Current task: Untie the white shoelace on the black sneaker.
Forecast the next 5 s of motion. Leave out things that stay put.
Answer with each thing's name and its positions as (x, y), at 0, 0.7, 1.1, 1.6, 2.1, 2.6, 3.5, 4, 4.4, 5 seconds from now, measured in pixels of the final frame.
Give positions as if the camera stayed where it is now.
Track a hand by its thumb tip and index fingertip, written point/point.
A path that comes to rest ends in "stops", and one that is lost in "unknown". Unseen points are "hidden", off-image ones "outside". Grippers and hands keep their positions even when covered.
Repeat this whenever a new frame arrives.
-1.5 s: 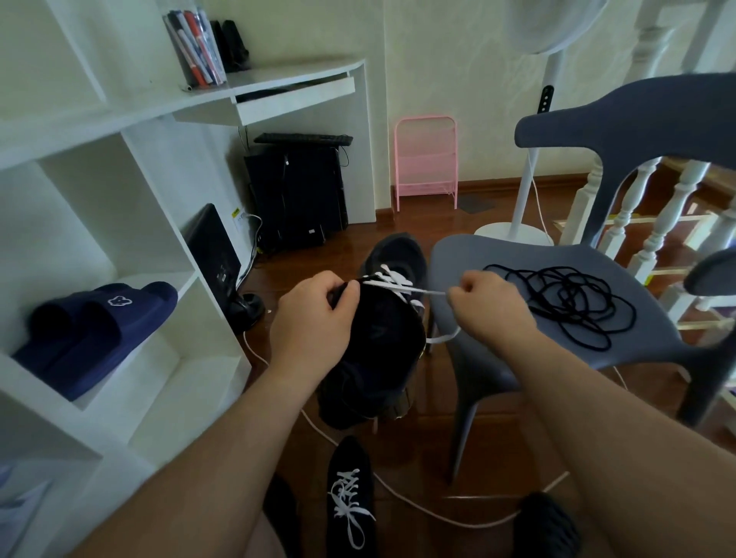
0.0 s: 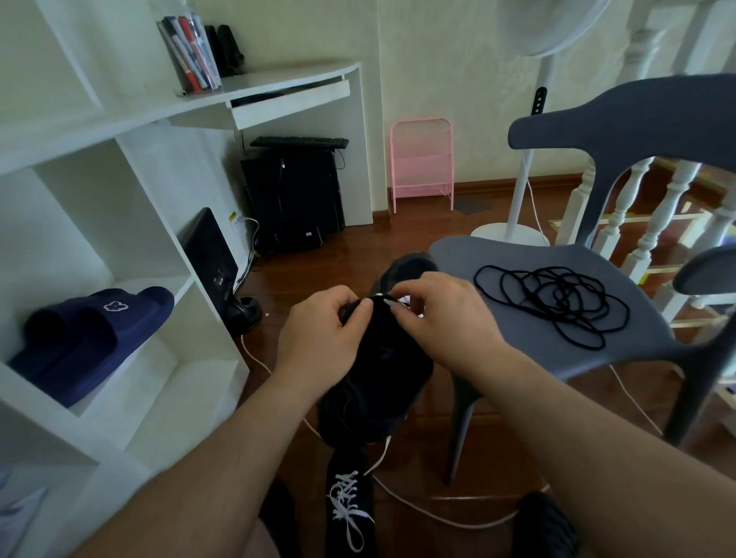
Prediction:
black sneaker: (379, 357) (386, 364) (371, 350) (387, 363) (368, 347) (372, 345) (379, 344) (372, 341) (384, 328) (377, 359)
white shoelace: (389, 299) (395, 303) (405, 310) (389, 301) (387, 297) (405, 297) (413, 305) (388, 284) (388, 274) (369, 309)
left hand: (366, 298)/(357, 322) (372, 299)/(361, 328) (356, 292)/(345, 322) (375, 300)/(363, 327) (349, 290)/(338, 319) (348, 287)/(337, 317) (350, 287)/(340, 317) (345, 284)/(340, 313) (336, 282)/(343, 304) (379, 309)/(370, 307)
right hand: (391, 300)/(389, 299) (399, 305)/(409, 315) (430, 298)/(429, 286) (395, 302)/(404, 315) (406, 309)/(406, 294) (444, 292)/(455, 303) (441, 296)/(455, 309) (388, 310)/(416, 331) (429, 289)/(446, 316) (386, 306)/(406, 333)

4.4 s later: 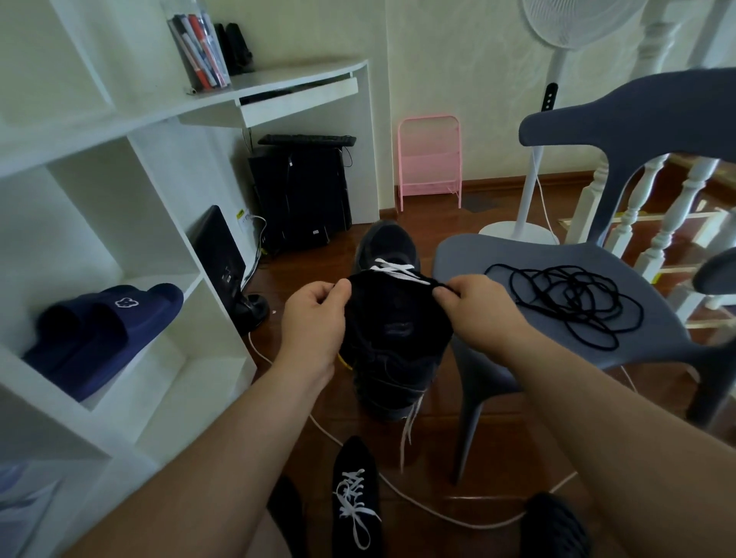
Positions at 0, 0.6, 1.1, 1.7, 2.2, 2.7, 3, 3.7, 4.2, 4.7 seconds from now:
black sneaker: (393, 327) (386, 357) (405, 343) (384, 351) (403, 339) (409, 339) (391, 344) (393, 337) (402, 337) (388, 349)
white shoelace: (397, 272) (378, 307) (391, 304) (385, 293) (389, 307) (385, 318) (379, 333) (381, 327) (375, 365) (368, 298)
left hand: (345, 280)/(352, 301) (388, 308)/(379, 305) (366, 312)/(359, 333) (391, 299)/(389, 314) (375, 291)/(373, 322) (373, 348)/(366, 354) (389, 297)/(396, 307) (379, 301)/(375, 309) (376, 317)/(366, 337) (373, 297)/(368, 286)
right hand: (438, 287)/(456, 314) (396, 305)/(416, 332) (424, 292)/(438, 315) (396, 300)/(414, 323) (418, 296)/(437, 321) (427, 290)/(440, 312) (406, 299)/(424, 323) (412, 292)/(429, 318) (419, 289)/(432, 313) (400, 299)/(416, 327)

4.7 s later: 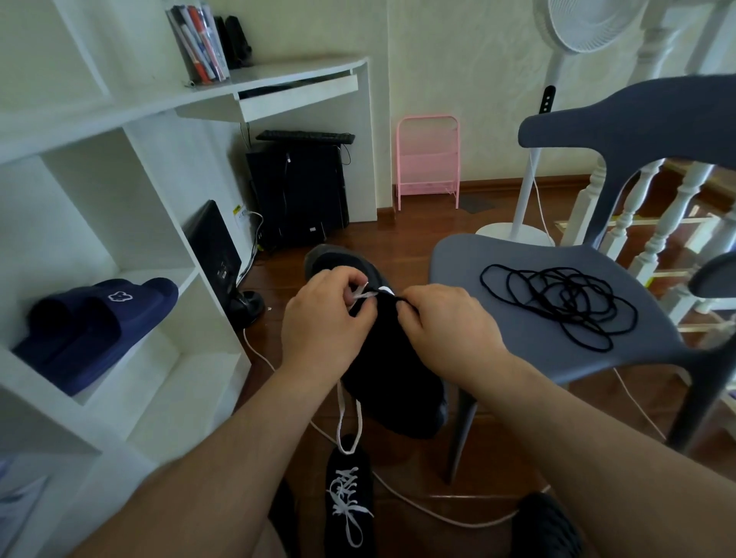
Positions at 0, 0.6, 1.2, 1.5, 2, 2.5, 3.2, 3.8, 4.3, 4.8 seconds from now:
black sneaker: (385, 347) (382, 345) (388, 344) (403, 337) (392, 339) (391, 345) (391, 346) (417, 326) (403, 332) (393, 369)
white shoelace: (366, 296) (377, 292) (368, 302) (378, 313) (365, 348) (377, 351) (377, 352) (373, 345) (378, 286) (394, 306)
left hand: (371, 295)/(367, 284) (377, 293)/(373, 305) (382, 287)/(383, 301) (364, 323)/(361, 335) (387, 298)/(388, 313) (385, 290)/(390, 306) (387, 298)/(395, 301) (375, 328)/(345, 343) (393, 312)/(365, 319) (394, 308)/(380, 326)
right hand: (399, 297)/(414, 326) (396, 303)/(400, 317) (396, 294)/(410, 310) (419, 287)/(430, 309) (405, 290)/(418, 311) (400, 296)/(412, 317) (398, 297)/(402, 314) (445, 278)/(461, 307) (428, 282)/(441, 309) (401, 308)/(405, 314)

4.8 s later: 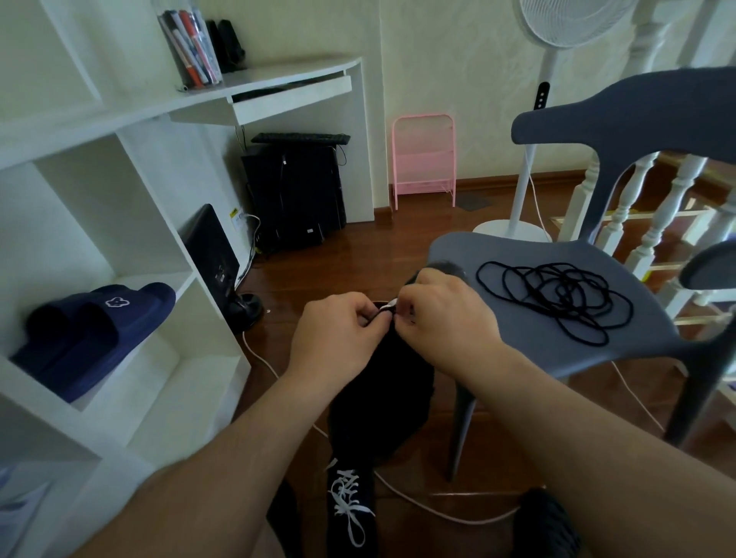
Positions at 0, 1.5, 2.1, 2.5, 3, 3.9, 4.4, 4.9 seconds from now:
black sneaker: (389, 368) (404, 375) (406, 369) (392, 359) (403, 373) (389, 362) (379, 355) (394, 345)
white shoelace: (389, 305) (388, 304) (389, 301) (397, 306) (382, 306) (397, 301) (413, 318) (392, 294)
left hand: (388, 307)/(375, 325) (384, 310)/(378, 329) (381, 308)/(375, 325) (368, 307)/(359, 325) (382, 313)/(373, 331) (368, 306)/(359, 324) (353, 304)/(345, 321) (359, 304)/(352, 316)
right hand: (396, 307)/(400, 313) (395, 298)/(405, 302) (408, 298)/(423, 310) (427, 304)/(429, 291) (394, 308)/(404, 320) (419, 296)/(432, 307) (416, 292)/(442, 315) (432, 298)/(444, 321)

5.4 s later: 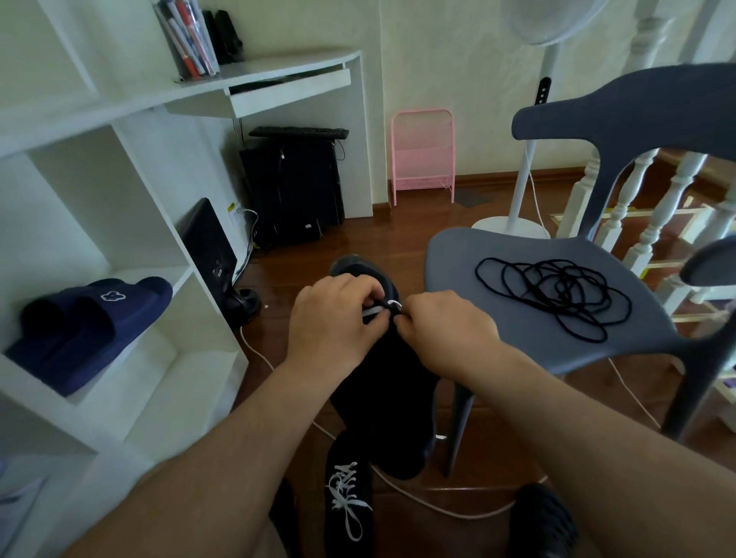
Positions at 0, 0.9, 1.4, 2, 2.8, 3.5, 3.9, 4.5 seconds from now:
black sneaker: (385, 370) (391, 370) (380, 362) (386, 354) (381, 356) (383, 354) (411, 357) (410, 352)
white shoelace: (382, 308) (393, 307) (373, 320) (370, 354) (372, 383) (370, 403) (382, 401) (381, 406)
left hand: (386, 310)/(380, 297) (384, 311)/(386, 320) (380, 293)/(373, 311) (388, 293)/(381, 314) (383, 298)/(377, 314) (385, 302)/(378, 319) (388, 382)/(383, 386) (389, 349)/(391, 358)
right hand: (399, 309)/(418, 330) (404, 300)/(417, 322) (391, 300)/(404, 319) (398, 293)/(411, 314) (395, 298)/(404, 320) (395, 296)/(401, 316) (412, 298)/(422, 319) (413, 292)/(428, 313)

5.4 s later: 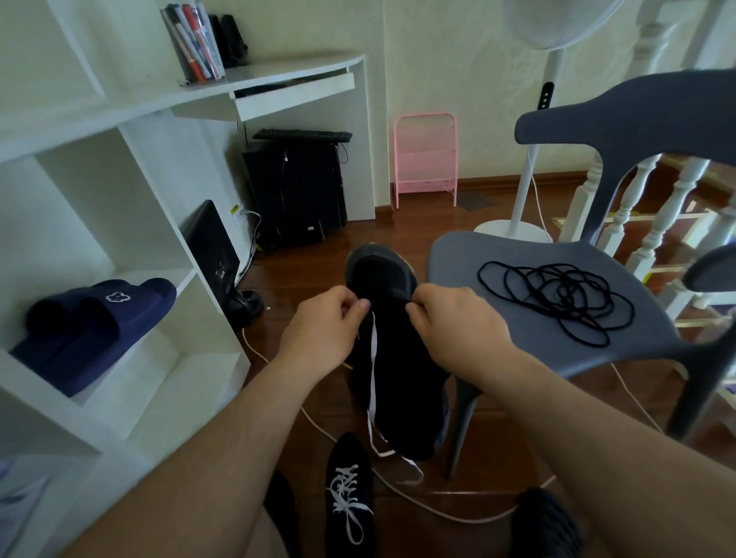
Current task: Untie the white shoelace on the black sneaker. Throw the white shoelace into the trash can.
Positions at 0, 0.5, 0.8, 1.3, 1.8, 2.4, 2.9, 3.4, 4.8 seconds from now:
black sneaker: (397, 352) (421, 345) (396, 342) (427, 332) (402, 341) (399, 346) (415, 343) (402, 352) (420, 533)
white shoelace: (374, 385) (362, 384) (366, 394) (350, 369) (378, 394) (360, 398) (316, 409) (341, 356) (379, 370)
left hand: (365, 297)/(361, 311) (329, 333)/(316, 345) (367, 297)/(361, 307) (319, 336)/(302, 354) (366, 304)/(364, 317) (366, 305)/(367, 311) (323, 332)/(320, 338) (297, 272)/(302, 282) (372, 320)/(376, 320)
right hand: (411, 299)/(423, 318) (438, 293)/(445, 310) (418, 292)/(427, 311) (447, 280)/(454, 299) (423, 289)/(431, 307) (419, 292)/(430, 312) (431, 288)/(440, 307) (424, 297)/(433, 319) (401, 445)/(393, 438)

